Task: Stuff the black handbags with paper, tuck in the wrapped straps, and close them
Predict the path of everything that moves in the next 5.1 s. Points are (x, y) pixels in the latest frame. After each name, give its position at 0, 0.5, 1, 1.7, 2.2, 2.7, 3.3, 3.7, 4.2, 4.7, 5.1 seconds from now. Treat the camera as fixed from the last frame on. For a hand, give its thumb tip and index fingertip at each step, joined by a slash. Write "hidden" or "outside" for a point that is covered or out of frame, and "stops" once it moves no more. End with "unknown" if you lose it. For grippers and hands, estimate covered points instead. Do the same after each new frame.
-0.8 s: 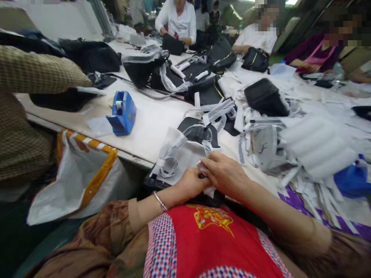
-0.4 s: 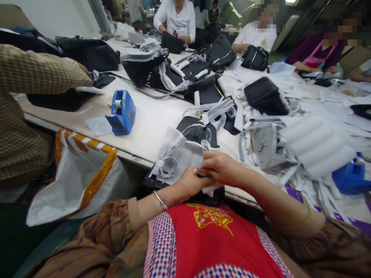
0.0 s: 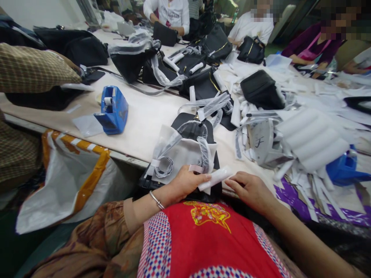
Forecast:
small white foam wrap: (214, 178) (215, 177) (210, 170) (208, 166) (208, 167) (201, 173) (202, 173) (203, 176) (202, 174) (202, 173) (200, 171)
left hand: (213, 177)/(209, 179) (209, 177)/(206, 186) (202, 171)/(200, 187) (207, 174)/(207, 183) (207, 174)/(205, 184) (207, 182)/(206, 187) (210, 175)/(205, 183) (208, 176)/(206, 181) stops
right hand: (227, 183)/(228, 187) (214, 174)/(214, 177) (211, 172)/(211, 173) (221, 179)/(218, 174) (218, 183)/(213, 187) (200, 171)/(201, 177) (204, 170)/(206, 173) (201, 171)/(204, 173) (201, 168)/(202, 169) (202, 169)/(205, 172) (201, 176)/(203, 178)

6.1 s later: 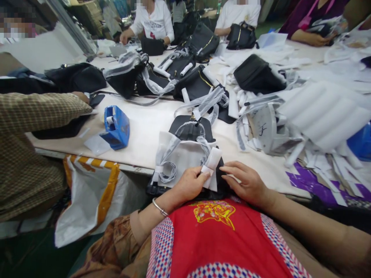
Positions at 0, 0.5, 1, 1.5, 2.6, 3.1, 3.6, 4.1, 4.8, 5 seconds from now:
left hand: (211, 173)/(212, 178) (212, 171)/(211, 178) (213, 170)/(212, 175) (213, 169)/(211, 172) (208, 171)/(210, 177) (208, 172)/(211, 177) (211, 173)/(213, 175) (211, 173)/(212, 176) (208, 178)/(210, 177) (196, 198)/(196, 179)
right hand: (225, 176)/(219, 170) (211, 170)/(215, 177) (306, 128)/(299, 132) (302, 141)/(297, 146) (211, 172)/(214, 178) (207, 169)/(215, 177) (215, 172)/(210, 174) (214, 170)/(208, 171) (211, 172)/(210, 174) (223, 172)/(225, 163)

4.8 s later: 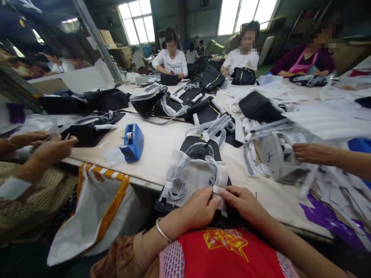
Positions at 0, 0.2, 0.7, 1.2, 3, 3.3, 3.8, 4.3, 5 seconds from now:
black handbag with wrapped straps: (196, 180) (196, 182) (196, 189) (197, 180) (198, 184) (203, 186) (185, 180) (225, 164) (218, 172)
left hand: (220, 199)/(221, 198) (207, 219)/(207, 199) (197, 224)/(199, 211) (190, 168)/(191, 158) (157, 191)/(167, 198) (152, 208)/(172, 199) (172, 125)/(161, 125) (282, 232)/(280, 201) (201, 210)/(190, 199)
right hand: (222, 193)/(220, 196) (233, 195)/(234, 186) (227, 181)/(228, 168) (217, 160)/(213, 161) (217, 196)/(211, 177) (224, 184)/(227, 170) (205, 173)/(192, 169) (254, 252)/(241, 243) (255, 199)/(245, 192)

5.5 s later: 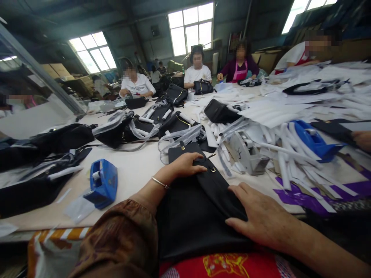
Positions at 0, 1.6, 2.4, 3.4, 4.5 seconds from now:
black handbag with wrapped straps: (197, 207) (206, 195) (204, 194) (207, 200) (205, 200)
left hand: (204, 168)/(203, 157) (222, 154)/(213, 160) (179, 182)/(170, 178) (177, 173)/(179, 178) (176, 165)/(178, 173)

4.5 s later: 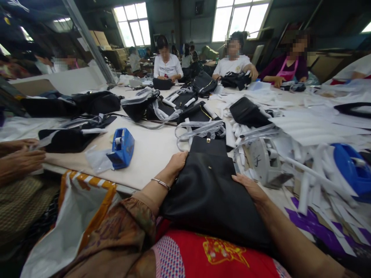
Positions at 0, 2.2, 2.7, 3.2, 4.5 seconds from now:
black handbag with wrapped straps: (210, 192) (218, 195) (215, 194) (209, 190) (216, 194)
left hand: (189, 151)/(190, 160) (191, 162)/(190, 166) (196, 157)/(190, 155) (191, 156)/(187, 156) (230, 188)/(231, 170)
right hand: (231, 177)/(229, 176) (233, 184)/(231, 177) (230, 164)/(226, 171) (229, 165)/(227, 170) (247, 212)/(241, 216)

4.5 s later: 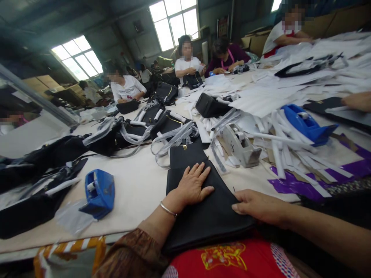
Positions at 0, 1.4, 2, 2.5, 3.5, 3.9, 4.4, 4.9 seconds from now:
black handbag with wrapped straps: (202, 202) (194, 171) stops
left hand: (214, 189)/(211, 169) (211, 186)/(210, 166) (207, 184)/(211, 165) (206, 184)/(211, 165) (206, 183)/(211, 164) stops

